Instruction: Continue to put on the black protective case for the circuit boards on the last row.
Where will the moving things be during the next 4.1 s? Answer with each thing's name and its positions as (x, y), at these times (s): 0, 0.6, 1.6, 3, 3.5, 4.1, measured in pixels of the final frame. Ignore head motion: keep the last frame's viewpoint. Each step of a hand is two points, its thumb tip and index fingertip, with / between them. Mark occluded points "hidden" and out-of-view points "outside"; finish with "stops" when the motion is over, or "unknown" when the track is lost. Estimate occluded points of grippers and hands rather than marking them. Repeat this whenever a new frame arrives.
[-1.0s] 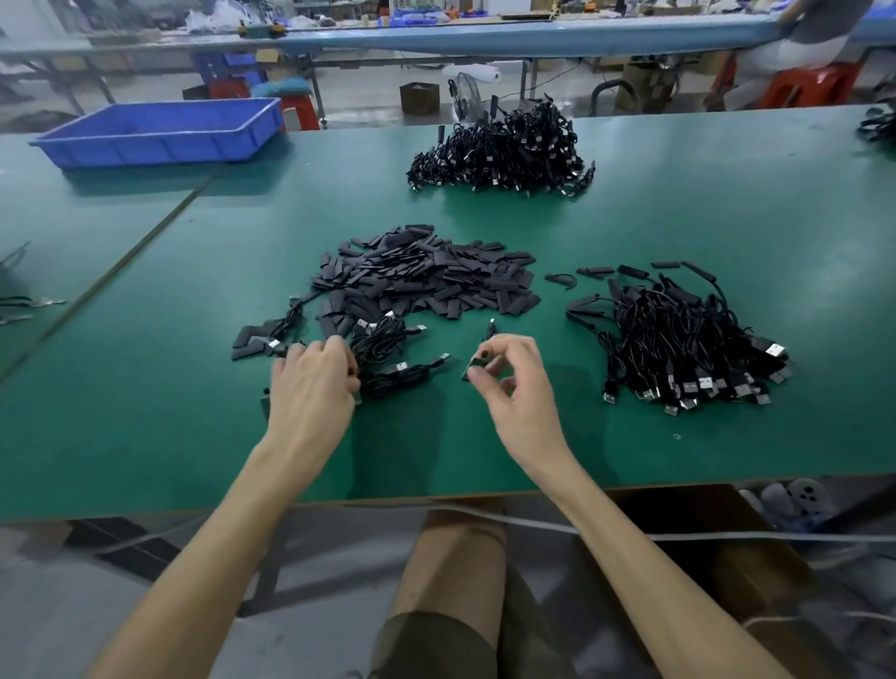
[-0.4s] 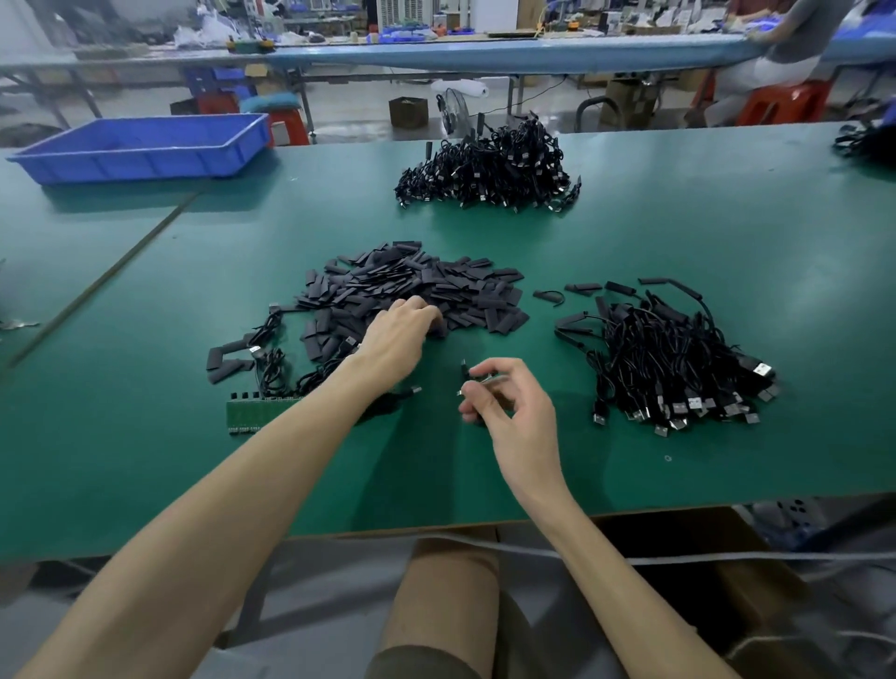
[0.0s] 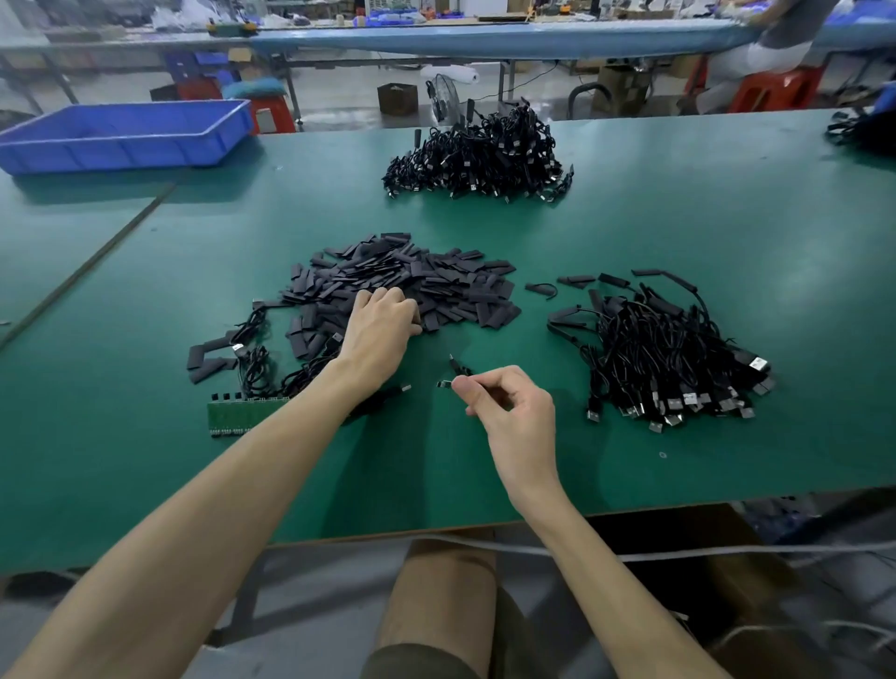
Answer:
black USB cable with small circuit board: (466, 375) (468, 381) (482, 386) (485, 397) (483, 398) (473, 405)
black protective sleeve: hidden (395, 320) (437, 407) (421, 415) (414, 411) (402, 415)
left hand: (418, 321)/(412, 317) (392, 300)/(396, 315) (434, 408)/(434, 407) (424, 432)/(423, 405) (417, 428)/(422, 402) (406, 423)/(418, 398)
right hand: (458, 376)/(463, 394) (455, 378)/(454, 394) (453, 385)/(459, 384) (439, 400)/(449, 399) (434, 407)/(445, 401) (423, 425)/(441, 415)

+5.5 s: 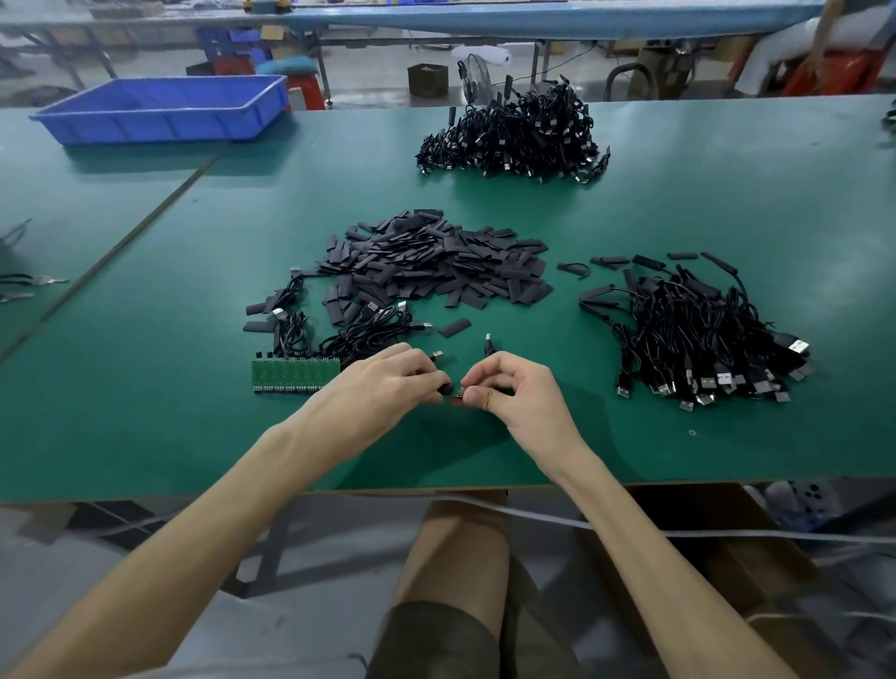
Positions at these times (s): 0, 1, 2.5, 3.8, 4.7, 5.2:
black USB cable with small circuit board: (493, 377) (496, 387) (491, 393) (490, 395) (493, 395) (522, 377)
black protective sleeve: (444, 389) (428, 396) (430, 407) (432, 387) (432, 386) (533, 316)
left hand: (434, 395)/(441, 379) (436, 388)/(451, 411) (435, 398)/(451, 413) (412, 380)/(441, 374) (409, 378)/(436, 375) (518, 382)/(511, 374)
right hand: (459, 397)/(467, 388) (454, 388)/(458, 384) (449, 406)/(449, 393) (453, 391)/(449, 385) (455, 393)/(455, 387) (539, 342)/(531, 339)

